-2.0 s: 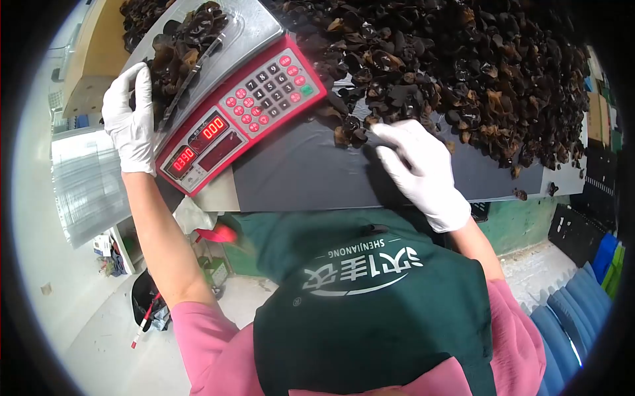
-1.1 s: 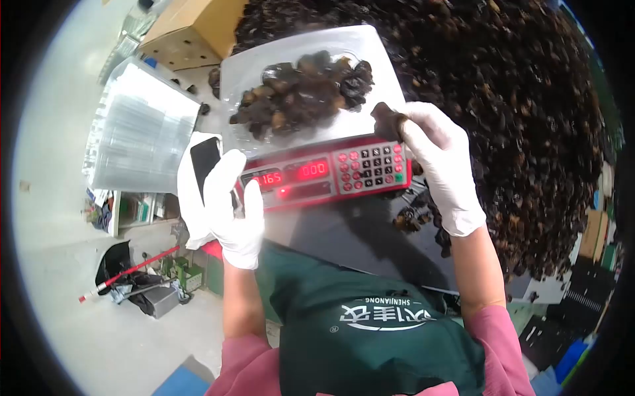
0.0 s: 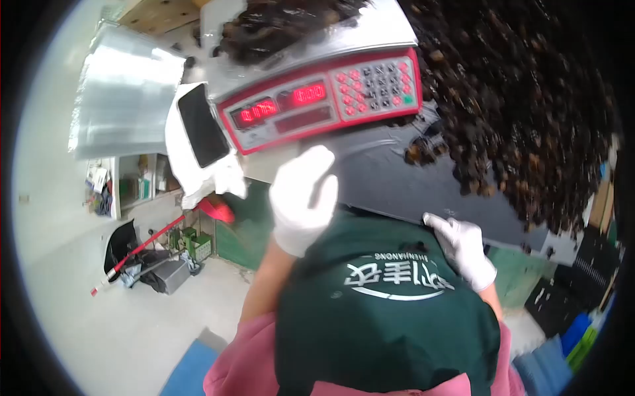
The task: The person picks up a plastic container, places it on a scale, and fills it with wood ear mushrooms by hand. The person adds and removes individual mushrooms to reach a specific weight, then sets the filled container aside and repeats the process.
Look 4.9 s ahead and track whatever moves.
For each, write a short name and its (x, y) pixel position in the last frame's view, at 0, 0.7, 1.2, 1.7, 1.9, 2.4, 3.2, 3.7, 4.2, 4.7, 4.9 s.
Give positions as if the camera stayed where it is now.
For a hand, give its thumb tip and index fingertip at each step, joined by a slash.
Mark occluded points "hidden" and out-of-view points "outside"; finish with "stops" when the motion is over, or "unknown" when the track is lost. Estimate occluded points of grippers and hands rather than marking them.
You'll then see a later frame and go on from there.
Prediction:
clear plastic container: (288, 25) (288, 25) (288, 25) (288, 25) (288, 25) (288, 25) (281, 6) outside outside stops
curled wood ear mushroom: (421, 151) (421, 151) (405, 154) outside outside hidden hidden hidden hidden hidden hidden
left hand: (322, 177)/(325, 157) (370, 194)/(381, 177) (402, 148)/(402, 137) outside outside (176, 32)/(174, 21) (206, 54)/(200, 52) outside (79, 95)/(66, 85) (92, 132)/(86, 139) (79, 127)/(69, 140)
right hand: (437, 232)/(428, 221) (486, 260)/(488, 253) (485, 235)/(492, 216) (483, 185)/(487, 159) (484, 182)/(488, 156) (493, 100)/(492, 79) outside outside outside (524, 47)/(507, 32) (552, 110)/(538, 97)

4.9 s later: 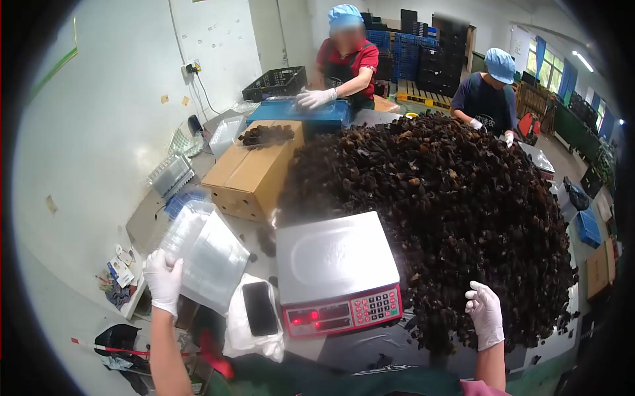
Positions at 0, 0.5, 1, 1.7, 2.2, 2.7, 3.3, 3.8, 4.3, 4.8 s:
clear plastic container: (201, 249) (321, 259) (333, 254) (346, 262) stops
left hand: (180, 264)/(171, 267) (308, 285)/(300, 286) (317, 297)/(311, 275) (376, 358)/(379, 349) (385, 352)/(386, 351) (434, 360)/(438, 356) (423, 358)/(423, 355) (427, 350)/(433, 348) (420, 348)/(426, 355) (420, 350)/(425, 357)
right hand: (481, 288)/(473, 284) (477, 312)/(471, 307) (473, 320)/(469, 314) (443, 353)/(443, 345) (485, 347)/(485, 337) (485, 344)/(486, 333) (463, 352)/(467, 341) (443, 365)/(446, 351) (464, 353)/(465, 352) (470, 367)/(475, 361)

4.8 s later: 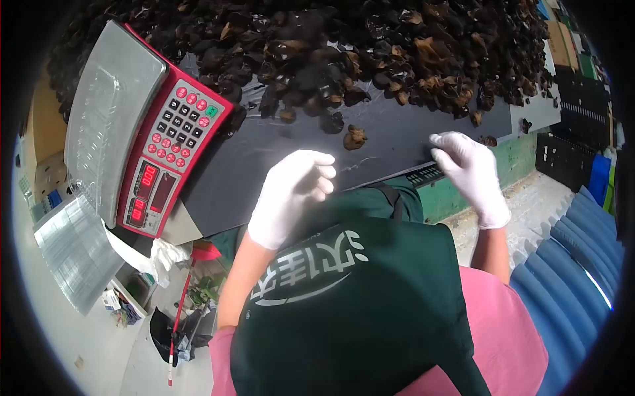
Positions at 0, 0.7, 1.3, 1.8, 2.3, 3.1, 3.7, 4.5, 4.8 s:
handful of wood ear mushrooms: hidden hidden (290, 196) (302, 180) (296, 179) (296, 182) (299, 180) (294, 196) (293, 196)
large dark wood ear mushroom: hidden hidden hidden hidden hidden (314, 92) (302, 126) hidden hidden
left hand: (306, 157)/(329, 161) (283, 152)/(318, 163) (279, 162)/(311, 149) (258, 161)/(296, 147) (249, 157)/(295, 146) (255, 163)/(298, 149) (259, 159)/(298, 139) (287, 199)/(306, 183) (291, 201)/(310, 183)
right hand: (431, 152)/(435, 137) (331, 136)/(334, 124) (339, 130)/(334, 116) (332, 103)/(330, 91) (318, 130)/(306, 109) (338, 111)/(339, 93) (330, 124)/(337, 138) (297, 174)/(292, 170) (299, 155)/(298, 156)

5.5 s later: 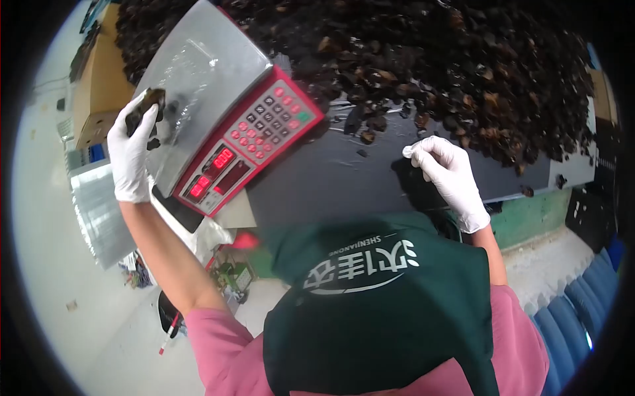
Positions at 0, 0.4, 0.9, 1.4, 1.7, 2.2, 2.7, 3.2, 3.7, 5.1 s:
handful of wood ear mushrooms: (147, 111) (153, 131) stops
small black wood ear mushroom: hidden hidden hidden hidden hidden hidden hidden (410, 159) (465, 198) hidden
left hand: (153, 108)/(148, 96) (147, 128)/(123, 111) (275, 186)/(267, 162) (324, 186)/(322, 167) (334, 185)/(332, 164) (323, 188)/(323, 174) (322, 195)/(324, 184) (332, 192)/(337, 181) (334, 194)/(342, 182) (349, 193)/(357, 184)
right hand: (415, 155)/(411, 159) (380, 123)/(376, 97) (355, 153)/(339, 129) (426, 145)/(428, 116) (382, 159)/(381, 121) (444, 150)/(437, 141) (429, 156)/(427, 145) (415, 171)/(417, 155) (471, 210)/(473, 200) (443, 218)/(445, 208)

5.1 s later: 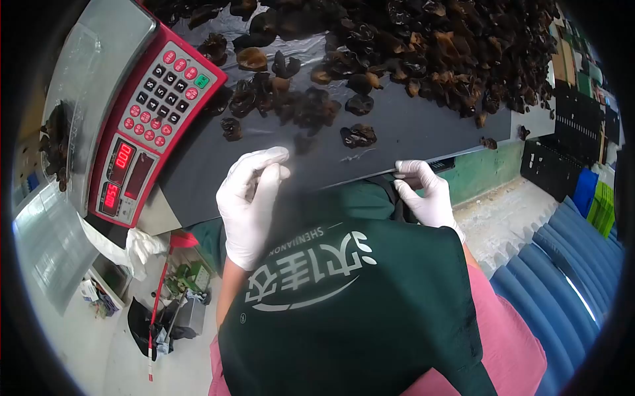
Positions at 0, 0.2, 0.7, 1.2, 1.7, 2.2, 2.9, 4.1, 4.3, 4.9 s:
handful of wood ear mushrooms: hidden hidden hidden hidden hidden (292, 195) (274, 206) (272, 194) (276, 185) (256, 200)
left hand: (272, 168)/(281, 155) (274, 172)/(283, 159) (284, 183)/(296, 172) (276, 172)/(302, 168) (279, 178)/(301, 169) (265, 164)/(304, 160) (249, 167)/(291, 164) (243, 164)/(286, 148) (248, 161)/(278, 136) (224, 176)/(263, 145)
right hand: (398, 181)/(398, 169) (402, 183)/(404, 171) (364, 142)/(364, 121) (338, 116)/(328, 108) (335, 122)/(333, 110) (334, 179)/(319, 150) (307, 118)/(295, 108) (304, 98)/(292, 91) (288, 169)/(269, 165) (274, 109)/(268, 101)

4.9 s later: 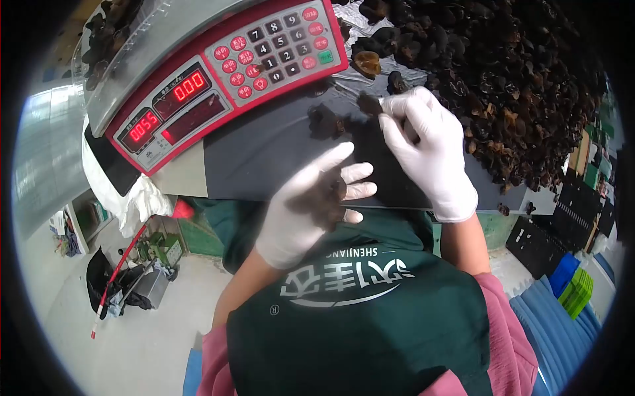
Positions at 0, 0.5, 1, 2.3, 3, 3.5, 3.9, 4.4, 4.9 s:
handful of wood ear mushrooms: (320, 198) (301, 198) (309, 198) (299, 190) (167, 111) outside stops
light brown wood ear mushroom: (366, 63) (366, 63) (366, 63) (366, 63) (366, 63) (366, 63) (366, 63) (368, 81) (351, 149)
left hand: (308, 162)/(347, 147) (275, 173)/(317, 150) (306, 190)/(327, 162) (265, 163)/(315, 144) (101, 81)/(149, 36) unknown
right hand: (383, 120)/(387, 112) (347, 126)/(351, 109) (319, 127)/(320, 91) (328, 135)/(325, 111) (398, 142)/(393, 96) (434, 156)/(435, 125) (453, 130)/(454, 110) (386, 77)/(391, 75) (397, 59)/(405, 54)

